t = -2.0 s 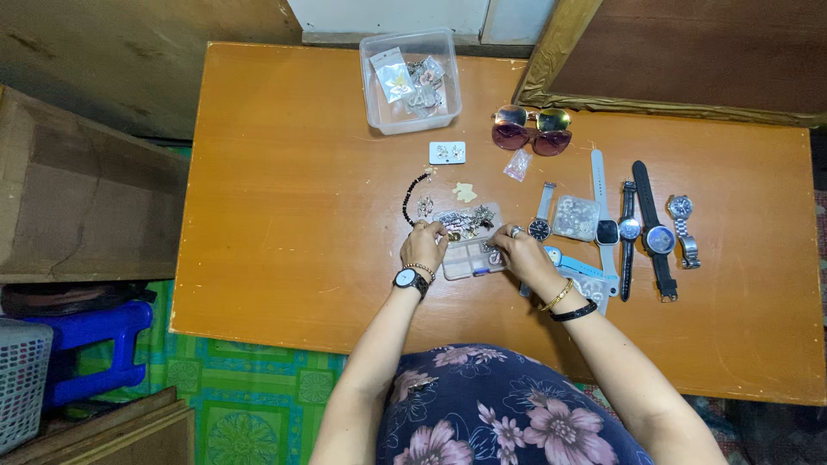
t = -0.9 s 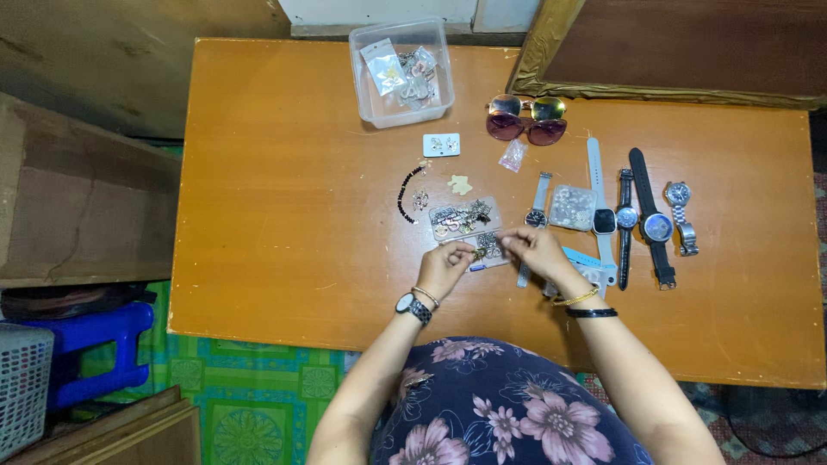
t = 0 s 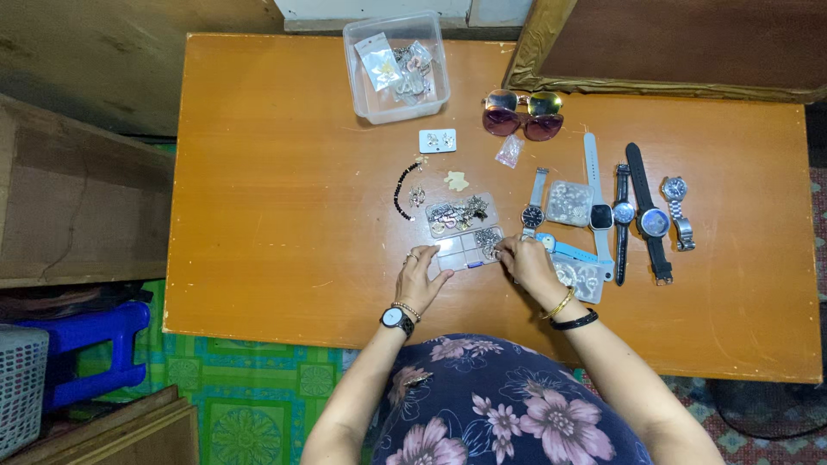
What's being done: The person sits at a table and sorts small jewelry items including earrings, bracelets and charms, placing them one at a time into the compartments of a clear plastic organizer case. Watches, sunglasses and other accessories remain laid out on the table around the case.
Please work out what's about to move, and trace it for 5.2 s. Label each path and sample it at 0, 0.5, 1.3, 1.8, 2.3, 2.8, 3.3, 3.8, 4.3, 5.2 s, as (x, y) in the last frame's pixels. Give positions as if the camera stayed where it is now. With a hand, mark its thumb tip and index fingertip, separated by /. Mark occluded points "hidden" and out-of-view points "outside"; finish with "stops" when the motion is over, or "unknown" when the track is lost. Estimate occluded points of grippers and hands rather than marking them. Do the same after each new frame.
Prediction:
shiny gold-toned charm: (496, 251) (494, 251) (491, 252) (491, 252) (491, 241) (455, 241) (445, 240) stops
right hand: (497, 251)/(497, 246) (454, 224)/(457, 215) (514, 227)/(510, 218) (496, 243)/(495, 238) (491, 233)/(499, 225) (462, 238)/(461, 235) (483, 225)/(484, 222) (498, 252)/(509, 249) (496, 246)/(501, 245) (448, 238)/(449, 237)

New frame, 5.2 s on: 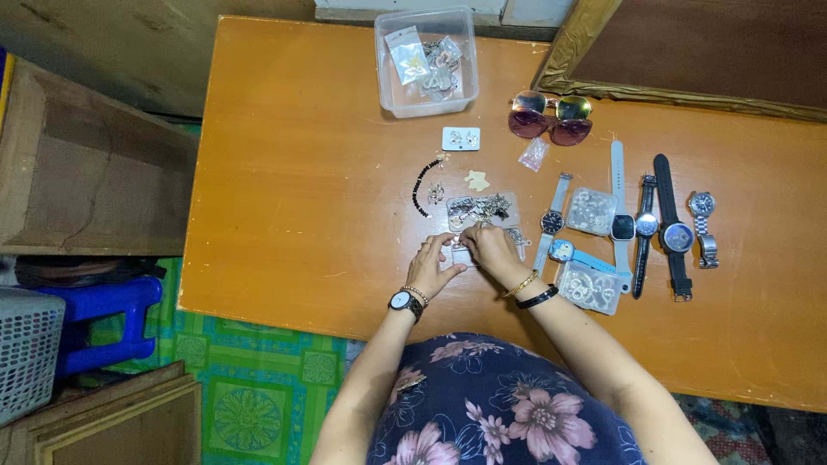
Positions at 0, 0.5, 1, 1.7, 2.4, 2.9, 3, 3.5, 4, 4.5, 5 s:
round silver charm: hidden hidden hidden hidden hidden hidden hidden hidden (461, 216) (468, 234) (479, 239)
left hand: (465, 269)/(454, 236) (462, 269)/(456, 245) (461, 266)/(450, 237) (462, 268)/(450, 234) (464, 270)/(453, 237) (463, 270)/(455, 237) (464, 270)/(454, 237) (465, 271)/(450, 233) (466, 271)/(453, 233) (457, 258)/(448, 233) (473, 246)/(474, 236)
right hand: (462, 238)/(462, 236) (527, 252)/(526, 245) (509, 253)/(512, 247) (502, 240)/(505, 237) (472, 227)/(476, 226) (473, 239)/(477, 235) (478, 231)/(476, 228) (457, 222)/(451, 219) (456, 224)/(459, 220) (472, 231)/(467, 235) (482, 239)/(472, 241)

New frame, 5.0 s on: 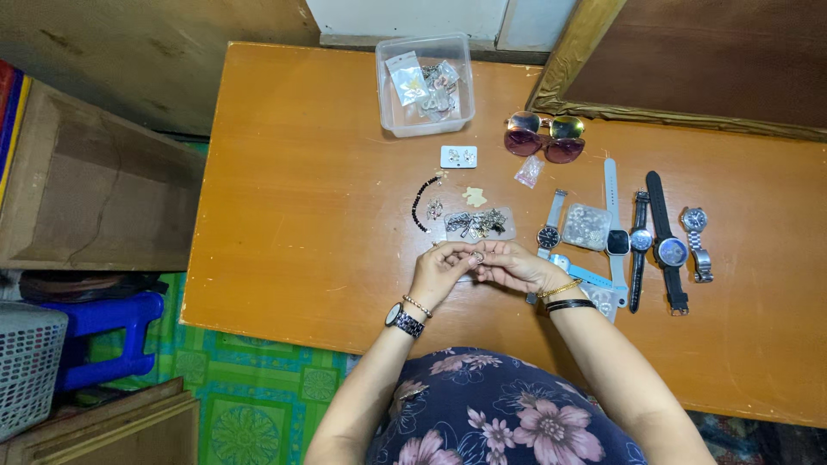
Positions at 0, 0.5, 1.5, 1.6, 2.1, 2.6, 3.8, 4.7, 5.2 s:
left hand: (472, 261)/(473, 251) (464, 255)/(463, 248) (457, 269)/(452, 246) (461, 273)/(460, 251) (458, 272)/(457, 257) (450, 274)/(449, 261) (459, 282)/(454, 263) (457, 278)/(452, 259) (456, 280)/(450, 256)
right hand: (481, 254)/(472, 256) (480, 258)/(471, 247) (477, 244)/(478, 237) (479, 247)/(480, 242) (477, 248)/(479, 244) (468, 271)/(471, 269) (466, 225)/(467, 221) (472, 273)/(465, 272) (492, 252)/(486, 249)

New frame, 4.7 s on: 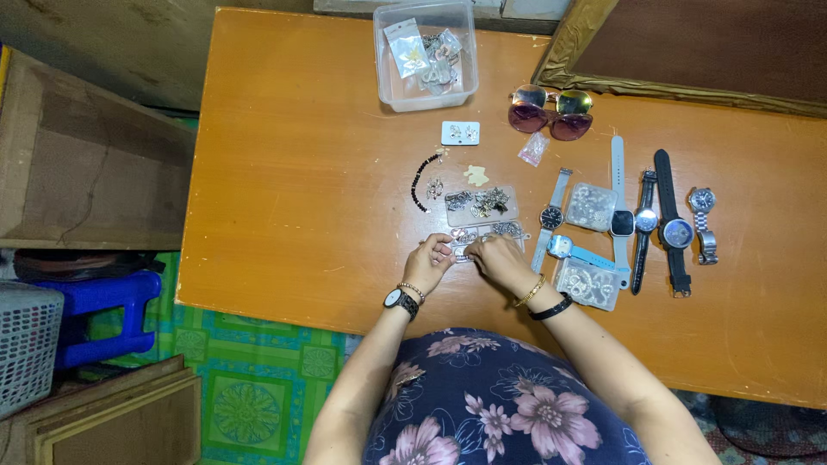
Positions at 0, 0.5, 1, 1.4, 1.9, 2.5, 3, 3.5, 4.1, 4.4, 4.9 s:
long silver earring: hidden hidden hidden hidden hidden (468, 205) (468, 222) (468, 246) (471, 254) stops
left hand: (456, 258)/(451, 239) (456, 260)/(450, 237) (458, 262)/(451, 217) (459, 264)/(452, 219) (460, 261)/(453, 216) (462, 257)/(454, 211) (455, 229)/(454, 210) (458, 247)/(460, 239) (451, 252)/(451, 239) (459, 250)/(450, 222) (462, 255)/(453, 224)
right hand: (472, 253)/(465, 252) (493, 232)/(486, 229) (467, 202)/(464, 193) (464, 199)/(466, 197) (463, 202)/(466, 199) (467, 205)/(469, 199) (478, 222)/(474, 229) (476, 246)/(472, 242) (476, 244)/(474, 241) (481, 216)/(479, 210) (467, 206)/(465, 201)

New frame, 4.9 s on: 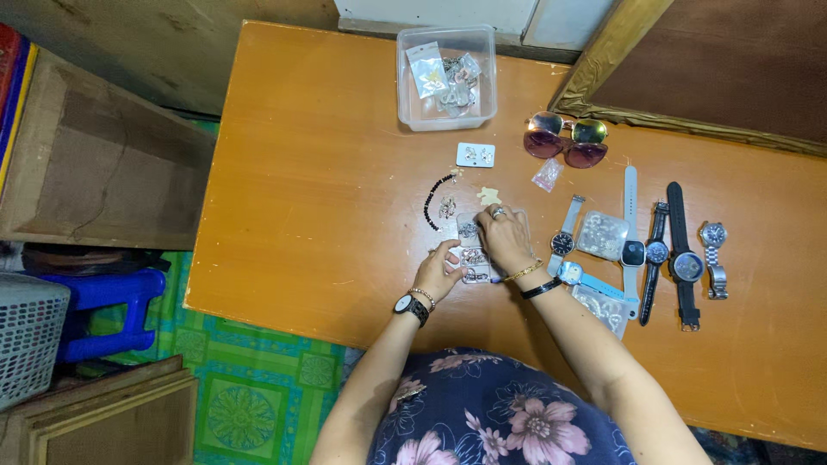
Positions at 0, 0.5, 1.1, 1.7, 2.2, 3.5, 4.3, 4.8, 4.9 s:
dark silver dangling charm: (477, 225) (467, 226) (472, 230) (474, 229) (504, 243) (522, 259) hidden hidden hidden
left hand: (468, 272)/(461, 240) (468, 271)/(461, 240) (468, 222)/(469, 215) (469, 227)/(469, 217) (490, 254)/(493, 240) (456, 259)/(457, 249) (461, 228)/(459, 225) stops
right hand: (476, 224)/(474, 218) (469, 221)/(472, 219) (474, 235)/(469, 230) (479, 232)/(474, 222) (511, 241)/(506, 234) (524, 268)/(523, 259) (514, 271)/(509, 261) (519, 274)/(512, 268) (524, 271)/(517, 264)

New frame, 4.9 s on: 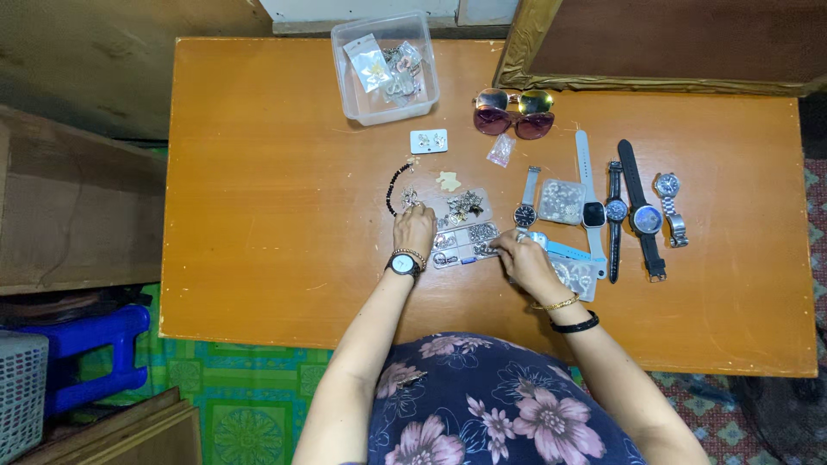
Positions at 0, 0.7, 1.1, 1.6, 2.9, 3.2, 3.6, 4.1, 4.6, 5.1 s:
small silver earring: hidden hidden hidden hidden hidden hidden (455, 212) (450, 215) (464, 229) (456, 231)
left hand: (433, 217)/(431, 216) (432, 223)/(433, 209) (435, 220)/(434, 217) (449, 226)/(446, 221) (413, 214)/(408, 205) (417, 201)/(405, 191) (459, 221)/(452, 204) (448, 210)/(450, 207) (455, 229)/(459, 220) (443, 240)/(443, 228)
right hand: (501, 250)/(493, 244) (495, 243)/(496, 239) (493, 246)/(495, 241) (500, 247)/(492, 245) (494, 245)/(492, 238) (498, 249)/(496, 241) (495, 244)/(492, 236) (494, 237)/(492, 230) (472, 233)/(466, 223) (471, 235)/(472, 231)

